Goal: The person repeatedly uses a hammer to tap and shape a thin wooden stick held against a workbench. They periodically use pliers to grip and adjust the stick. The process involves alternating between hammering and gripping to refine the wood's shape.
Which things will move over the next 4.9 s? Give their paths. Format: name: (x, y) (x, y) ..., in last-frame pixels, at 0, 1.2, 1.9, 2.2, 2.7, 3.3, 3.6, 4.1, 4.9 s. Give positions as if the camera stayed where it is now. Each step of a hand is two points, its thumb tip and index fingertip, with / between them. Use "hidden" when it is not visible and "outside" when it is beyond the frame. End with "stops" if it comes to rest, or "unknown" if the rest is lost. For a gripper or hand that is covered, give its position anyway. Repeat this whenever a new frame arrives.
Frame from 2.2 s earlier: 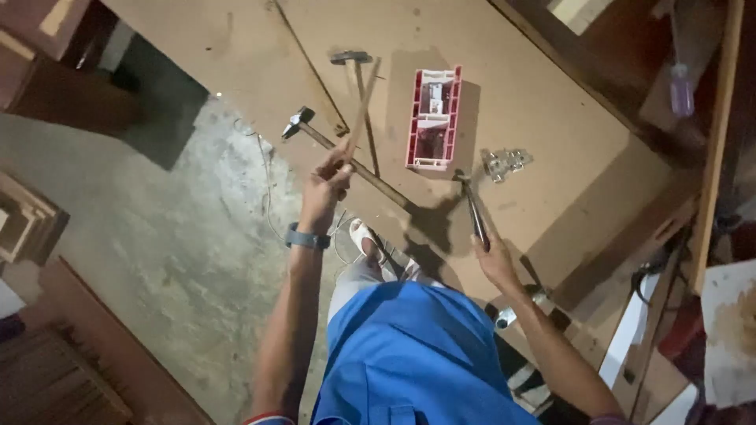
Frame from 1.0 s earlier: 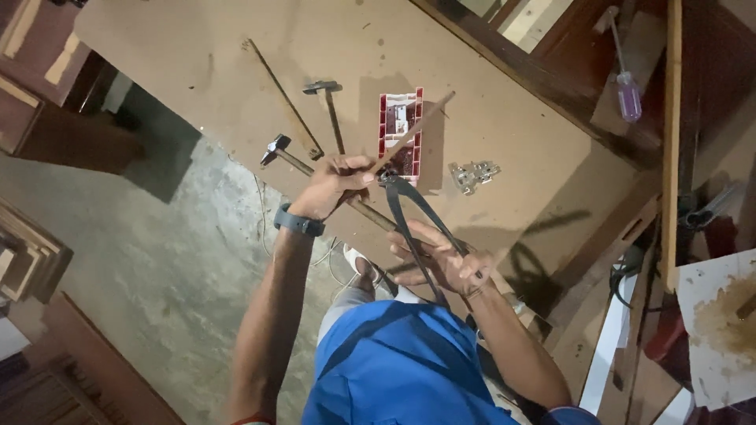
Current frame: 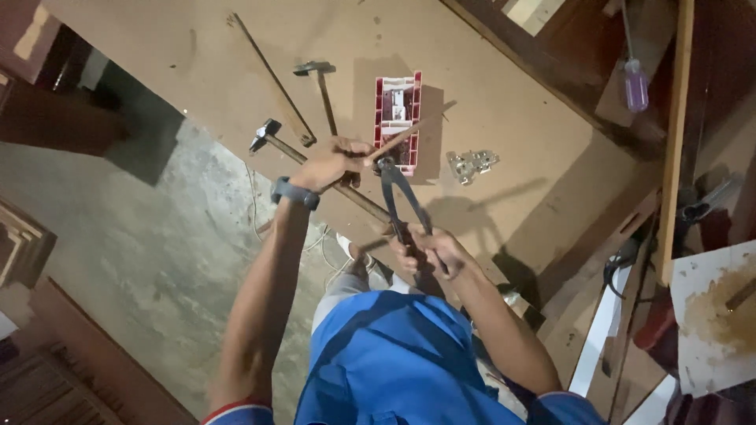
thin wooden stick: (369, 161) (360, 168) (367, 147) (327, 177) (316, 190) (258, 192) (243, 173) (227, 166) (222, 169)
black steel pincers: (408, 216) (413, 202) (406, 196) (403, 200) (433, 201) (453, 189) (431, 191) stops
large hammer with long dark handle: (331, 178) (331, 178) (331, 178) (331, 178) (331, 178) (331, 178) (317, 171) (294, 176) (254, 172)
left hand: (374, 162)/(373, 157) (398, 150)/(390, 159) (392, 128)/(381, 131) (334, 140)/(343, 144) (314, 161)/(321, 152) (252, 172)/(249, 162) (242, 158)/(245, 155) (228, 146)/(237, 153) (224, 146)/(228, 158)
right hand: (404, 228)/(401, 236) (410, 200)/(406, 210) (399, 214)/(396, 205) (413, 226)/(385, 200) (425, 223)/(426, 196) (448, 209)/(466, 203) (367, 207)/(371, 188) (309, 183)/(327, 177) (258, 168)/(278, 170)

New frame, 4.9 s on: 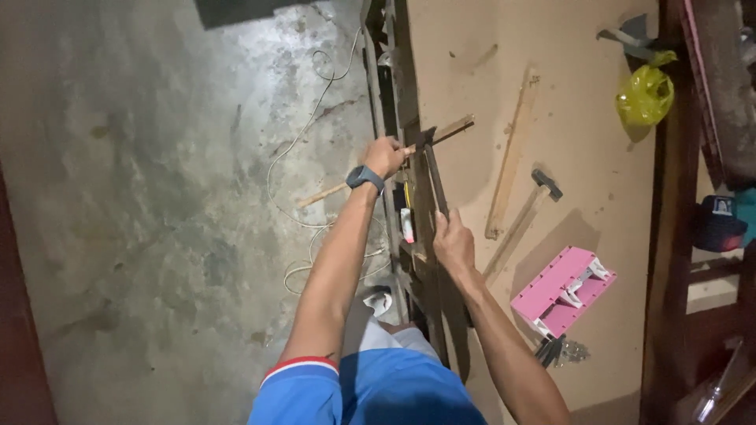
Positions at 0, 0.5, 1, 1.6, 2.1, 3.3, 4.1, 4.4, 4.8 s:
thin wooden stick: (385, 162) (388, 160) (389, 159) (388, 158) (389, 159) (526, 293) (549, 328) (556, 335) (562, 333)
black steel pincers: (547, 353) (547, 353) (547, 353) (547, 353) (547, 353) (539, 350) (507, 343) (538, 365) outside
large hammer with long dark handle: (448, 227) (459, 216) (469, 205) (458, 218) (457, 213) (485, 292) stops
left hand: (407, 147)/(402, 161) (410, 148)/(402, 144) (412, 149)/(405, 149) (411, 148)/(403, 146) (411, 148)/(401, 148) (526, 304)/(536, 287) (573, 333)/(594, 320) (582, 343)/(604, 332) (586, 345)/(605, 332)
right hand: (439, 214)/(443, 223) (453, 211)/(452, 210) (466, 206)/(459, 219) (451, 203)/(454, 209) (450, 204)/(451, 212) (500, 354)/(516, 354) (487, 358)/(486, 328) (518, 384)/(506, 341) outside/(573, 381)

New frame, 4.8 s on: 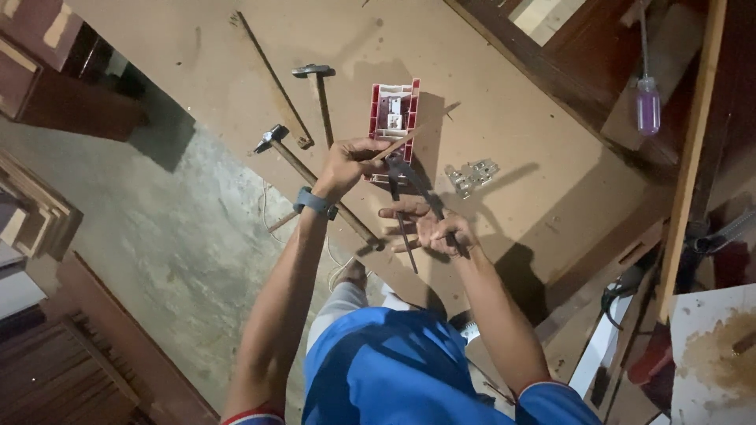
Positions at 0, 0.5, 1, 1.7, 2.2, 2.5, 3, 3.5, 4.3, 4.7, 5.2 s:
thin wooden stick: (348, 175) (349, 176) (352, 166) (345, 168) (359, 160) (358, 163) (310, 183) (253, 175) (237, 156) (238, 155) (232, 156)
black steel pincers: (417, 210) (418, 207) (416, 197) (408, 193) (410, 199) (395, 210) (416, 211) (431, 207) (424, 210) stops
large hammer with long dark handle: (325, 192) (325, 192) (325, 192) (325, 192) (325, 192) (325, 192) (325, 192) (325, 192) (296, 181) (269, 172) (280, 172)
left hand: (390, 165)/(394, 141) (383, 163)/(388, 141) (395, 145)/(402, 138) (382, 154)/(390, 142) (369, 147)/(372, 140) (357, 154)/(366, 149) (307, 157)/(320, 168) (248, 161)/(253, 152) (241, 136)/(243, 129) (240, 136)/(245, 136) (238, 140)/(239, 147)
right hand: (440, 241)/(388, 205) (430, 235)/(403, 211) (407, 211)/(412, 207) (401, 205)/(400, 212) (406, 217)/(404, 204) (397, 227)/(377, 203) (413, 219)/(406, 208) (429, 214)/(442, 204) (291, 190)/(297, 177) (254, 169)/(271, 161) (268, 168)/(285, 172)

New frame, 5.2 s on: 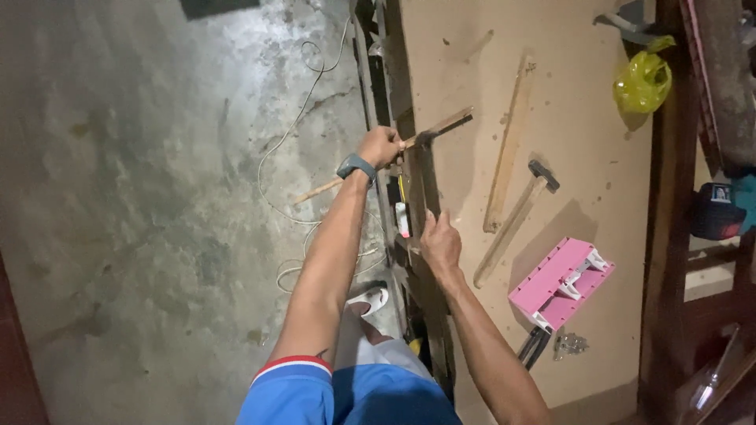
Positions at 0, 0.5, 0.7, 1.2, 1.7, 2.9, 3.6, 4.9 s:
thin wooden stick: (383, 156) (382, 157) (384, 158) (382, 161) (382, 155) (401, 168) (402, 201) (600, 345)
black steel pincers: (530, 353) (530, 353) (530, 353) (530, 353) (530, 353) (530, 353) (523, 345) outside
large hammer with long dark handle: (437, 227) (441, 215) (441, 228) (441, 220) (445, 220) (478, 300) (459, 304) (459, 304)
left hand: (405, 149)/(399, 156) (401, 144)/(398, 151) (400, 145)/(396, 149) (396, 145)/(390, 152) (398, 143)/(390, 152) (408, 171)/(415, 152) (416, 191)/(412, 180) (603, 345)/(620, 335)
right hand: (428, 213)/(434, 226) (436, 204)/(437, 209) (429, 218)/(431, 225) (429, 207)/(434, 219) (441, 211)/(442, 222) (476, 292)/(487, 284) (499, 364)/(525, 366) outside/(596, 419)

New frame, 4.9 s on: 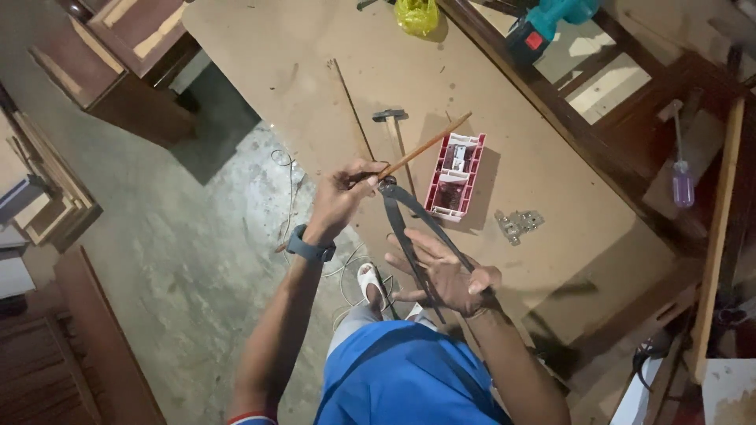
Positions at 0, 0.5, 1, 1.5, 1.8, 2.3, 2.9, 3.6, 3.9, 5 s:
thin wooden stick: (376, 179) (366, 180) (352, 183) (357, 186) (364, 178) (339, 188) (336, 190) (330, 169) (336, 155) (345, 136)
black steel pincers: (422, 244) (421, 242) (414, 242) (414, 239) (415, 237) (404, 237) (400, 228) (366, 188) (381, 172) (408, 185)
left hand: (377, 178)/(384, 163) (370, 182)/(379, 164) (368, 173)/(378, 165) (371, 181)/(381, 168) (371, 176)/(355, 197) (355, 185)/(354, 185) (354, 177)/(351, 184) (348, 147)/(346, 157) (352, 130)/(351, 134) (354, 129)/(363, 121)
right hand: (471, 299)/(404, 231) (467, 286)/(405, 228) (451, 312)/(392, 223) (414, 276)/(391, 256) (409, 271)/(390, 252) (392, 268)/(384, 253) (402, 241)/(398, 220) (352, 193)/(364, 169) (373, 190)/(382, 183) (435, 225)/(376, 174)

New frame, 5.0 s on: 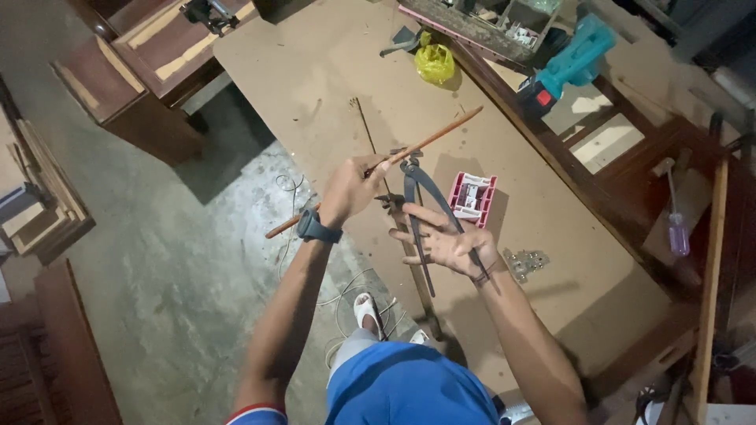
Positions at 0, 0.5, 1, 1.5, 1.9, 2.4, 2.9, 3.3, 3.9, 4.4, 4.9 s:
thin wooden stick: (376, 171) (368, 179) (360, 188) (322, 237) (345, 258) (351, 221) (345, 204) (311, 196) (290, 189) (302, 186) (303, 174)
black steel pincers: (435, 221) (428, 229) (402, 230) (460, 258) (465, 269) (469, 272) (441, 275) (344, 248) (315, 227) (319, 229) (328, 223)
left hand: (385, 166)/(392, 159) (380, 174)/(385, 166) (375, 184)/(368, 200) (320, 236)/(328, 237) (347, 243)/(354, 239) (354, 226)/(355, 210) (344, 220)/(344, 200) (316, 208)/(309, 187) (289, 194)/(293, 174) (293, 194)/(300, 178) (290, 180)/(294, 198)
right hand: (461, 260)/(404, 209) (444, 261)/(399, 217) (399, 234)/(390, 235) (451, 253)/(451, 250) (464, 256)/(452, 253) (463, 272)/(459, 259) (440, 277)/(433, 255) (338, 253)/(327, 230) (331, 243)/(291, 218) (335, 239)/(294, 217) (315, 219)/(307, 216)

